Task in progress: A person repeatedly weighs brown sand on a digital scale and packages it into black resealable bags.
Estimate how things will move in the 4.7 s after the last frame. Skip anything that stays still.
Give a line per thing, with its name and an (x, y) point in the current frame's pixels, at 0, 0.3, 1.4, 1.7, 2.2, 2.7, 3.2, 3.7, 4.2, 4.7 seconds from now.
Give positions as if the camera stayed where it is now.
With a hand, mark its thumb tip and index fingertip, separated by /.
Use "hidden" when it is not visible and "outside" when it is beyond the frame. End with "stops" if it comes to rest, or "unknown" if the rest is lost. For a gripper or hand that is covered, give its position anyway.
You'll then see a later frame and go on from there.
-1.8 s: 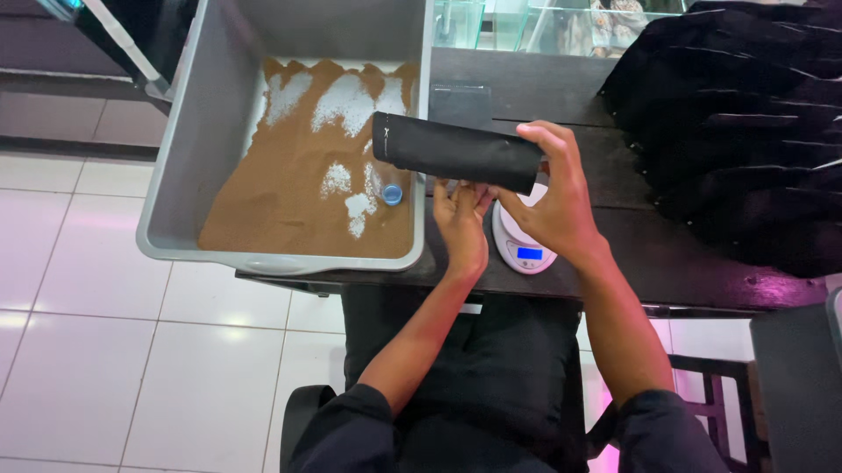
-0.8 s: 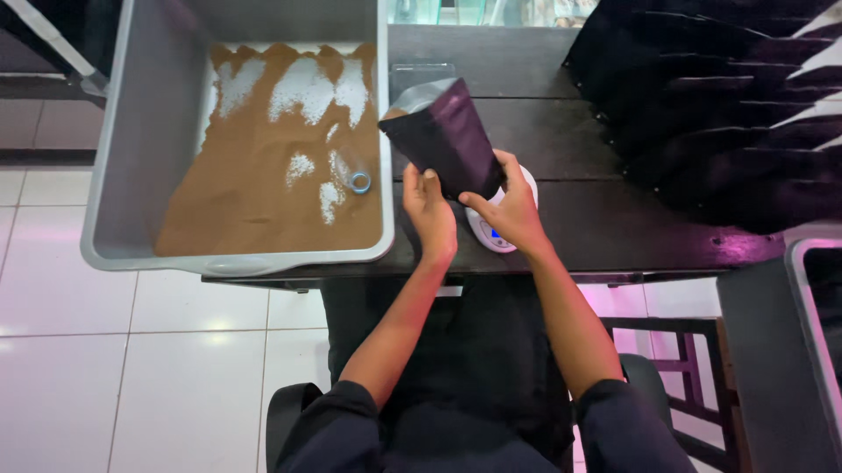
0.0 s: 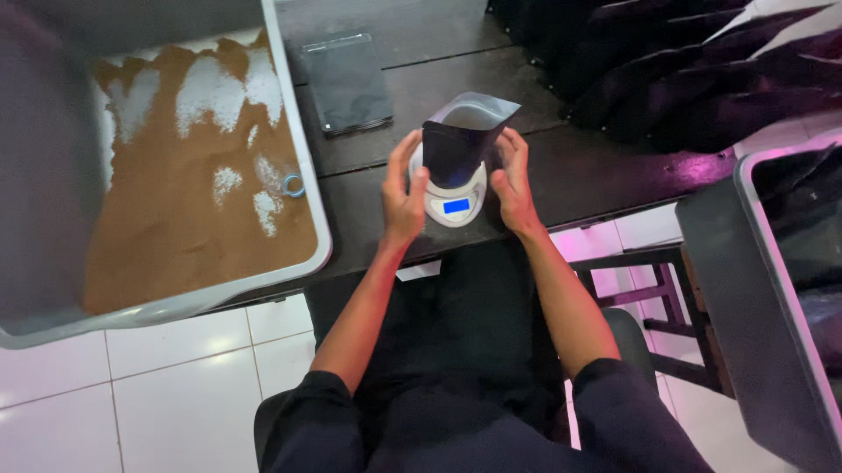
black resealable bag: (463, 142) (459, 143) (450, 139) (394, 115) (337, 126) (323, 131) (349, 124) (446, 129) (461, 141) (460, 141)
left hand: (422, 166)/(414, 133) (398, 165)/(395, 137) (415, 158)/(420, 163) (391, 151)/(393, 155) (368, 148)/(335, 138) (367, 145)/(339, 140) (357, 163)/(339, 150) (404, 154)/(408, 136) (428, 163)/(427, 142) (394, 165)/(401, 139)
right hand: (496, 172)/(503, 129) (514, 168)/(510, 135) (478, 158)/(479, 150) (426, 183)/(481, 110) (396, 158)/(396, 90) (390, 153)/(362, 87) (394, 174)/(410, 106) (434, 183)/(457, 141) (445, 191)/(474, 136) (503, 167)/(498, 136)

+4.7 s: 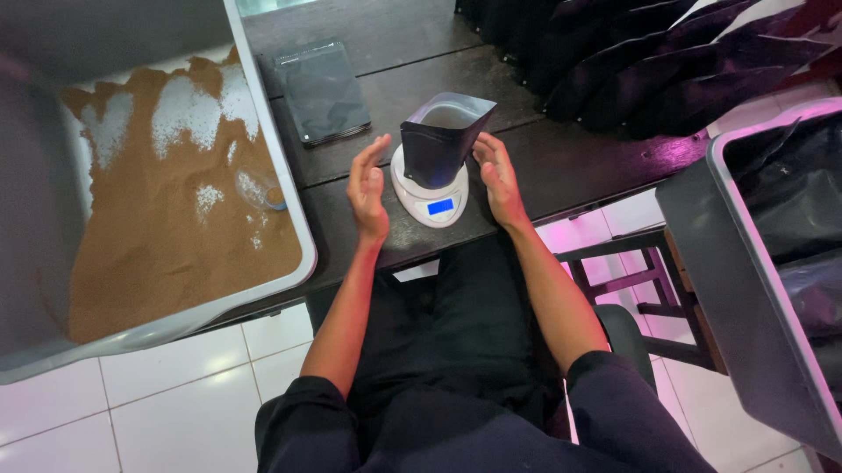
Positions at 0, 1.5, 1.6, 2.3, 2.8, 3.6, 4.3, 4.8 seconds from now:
black resealable bag: (441, 139) (533, 144) (531, 148) (531, 161) (532, 166) stops
left hand: (375, 167)/(381, 141) (505, 152)/(503, 136) (504, 154)/(503, 136) (532, 163)/(519, 158) (541, 161)/(545, 143) (546, 158)/(548, 149) (527, 150)/(535, 141) (524, 153)/(541, 143)
right hand: (485, 162)/(477, 132) (549, 163)/(550, 158) (549, 165)/(550, 160) (525, 162)/(539, 154) (536, 160)/(545, 150) (541, 157)/(547, 157) (559, 157)/(564, 156) (564, 153)/(558, 149)

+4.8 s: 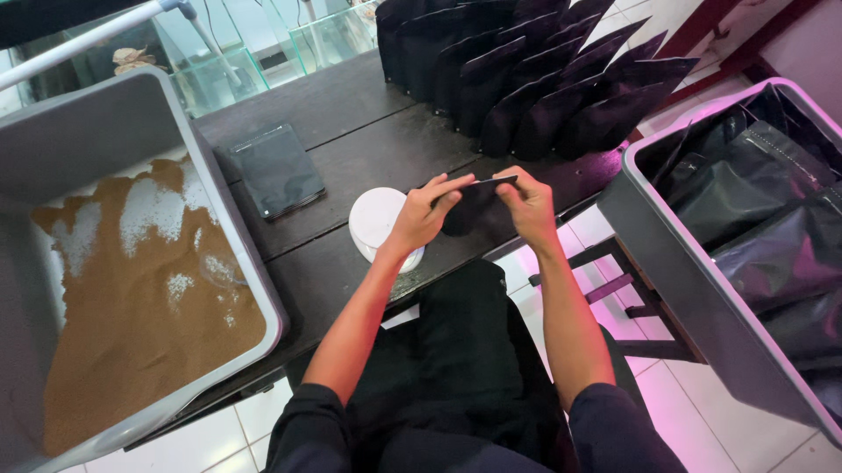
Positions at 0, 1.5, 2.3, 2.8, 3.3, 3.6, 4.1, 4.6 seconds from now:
black resealable bag: (474, 202) (387, 120) (372, 69) stops
left hand: (457, 191)/(471, 180) (389, 136)/(368, 113) (378, 87)/(359, 67) (384, 77)/(363, 53) (384, 119)/(342, 85) (366, 140)/(340, 115) (325, 226)/(317, 213) (317, 242)/(311, 229)
right hand: (495, 184)/(491, 181) (393, 148)/(399, 113) (393, 140)/(391, 107) (391, 144)/(388, 111) (394, 147)/(390, 113) (386, 155)/(378, 122) (303, 194)/(284, 168) (290, 179)/(293, 183)

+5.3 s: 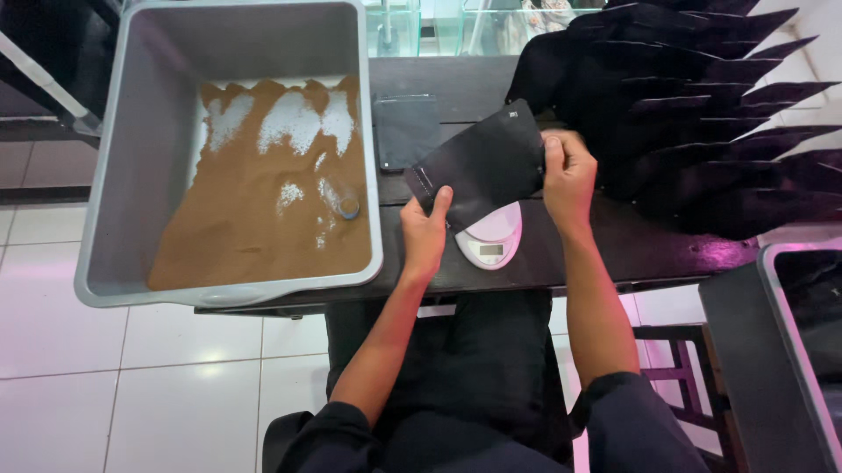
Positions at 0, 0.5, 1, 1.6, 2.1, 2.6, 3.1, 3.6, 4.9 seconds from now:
black resealable bag: (479, 166) (451, 170) (438, 170) (437, 157) (467, 168) (469, 151) (463, 149) (469, 167) (338, 155)
left hand: (448, 185)/(452, 185) (458, 189)/(462, 160) (470, 197)/(463, 165) (478, 206)/(457, 167) (475, 212)/(466, 163) (470, 198)/(460, 158) (508, 217)/(524, 191) (426, 143)/(377, 109) (282, 197)/(217, 155)
right hand: (553, 137)/(538, 138) (460, 221)/(475, 167) (482, 218)/(476, 178) (480, 202)/(476, 194) (482, 209)/(487, 211) (505, 193)/(492, 207) (511, 223)/(504, 185) (518, 258)/(520, 188) (387, 155)/(397, 141)

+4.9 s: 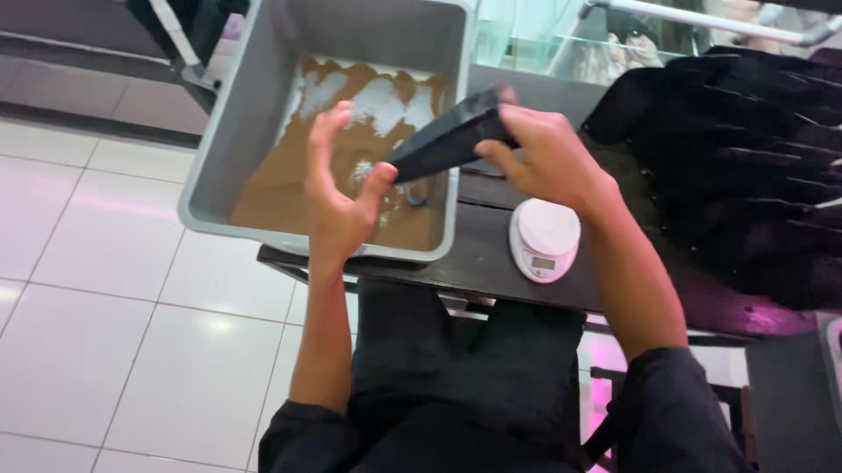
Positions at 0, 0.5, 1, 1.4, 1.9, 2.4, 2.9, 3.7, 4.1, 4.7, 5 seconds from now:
black resealable bag: (445, 138) (300, 141) (242, 136) (220, 135) (216, 127) (224, 125) (228, 122) (317, 152) (305, 146) (302, 137) (310, 141)
clear plastic scoop with blue cap: (413, 191) (413, 191) (391, 191) (378, 188) (316, 153) (313, 160) (330, 139) (367, 95) (349, 91) (357, 199) (387, 130)
left hand: (396, 164)/(347, 114) (308, 139)/(283, 94) (261, 135)/(185, 92) (236, 133)/(165, 101) (244, 129)/(164, 98) (255, 128)/(171, 96) (264, 129)/(176, 94) (356, 175)/(316, 108) (344, 161)/(295, 100) (342, 147)/(284, 99) (347, 157)/(291, 105)
right hand: (486, 148)/(498, 137) (376, 113)/(363, 64) (395, 176)/(395, 183) (365, 198)/(354, 172) (335, 153)/(324, 145) (325, 172)/(315, 160) (322, 222)/(325, 209) (386, 88)/(397, 94) (367, 97)/(381, 67) (351, 213)/(385, 202) (403, 133)/(403, 132)

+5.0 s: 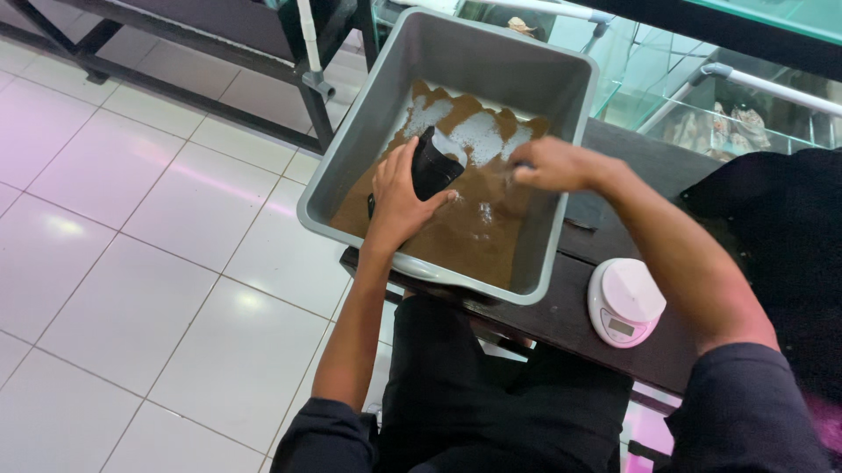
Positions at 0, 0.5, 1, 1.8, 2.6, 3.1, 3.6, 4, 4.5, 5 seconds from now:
black resealable bag: (426, 172) (434, 177) (431, 171) (437, 177) (412, 162) (423, 172) (436, 179) (408, 156) (407, 154) (433, 175)
clear plastic scoop with blue cap: (500, 175) (477, 143) (479, 208) (497, 134) (434, 221) (499, 162) (467, 141) (466, 140) (443, 212) (482, 120)
left hand: (457, 193)/(416, 136) (462, 205)/(429, 144) (456, 193)/(419, 132) (461, 206)/(428, 142) (438, 176)/(390, 128) (447, 191)/(409, 137) (458, 195)/(423, 141) (435, 172)/(383, 125) (434, 168)/(383, 125) (457, 190)/(420, 138)
right hand: (516, 181)/(511, 177) (493, 161)/(502, 132) (484, 223)/(495, 205) (522, 141)/(528, 131) (436, 245)/(455, 228) (513, 167)/(512, 164) (484, 151)/(496, 121) (479, 153)/(485, 124) (442, 228)/(472, 230) (509, 123)/(514, 121)

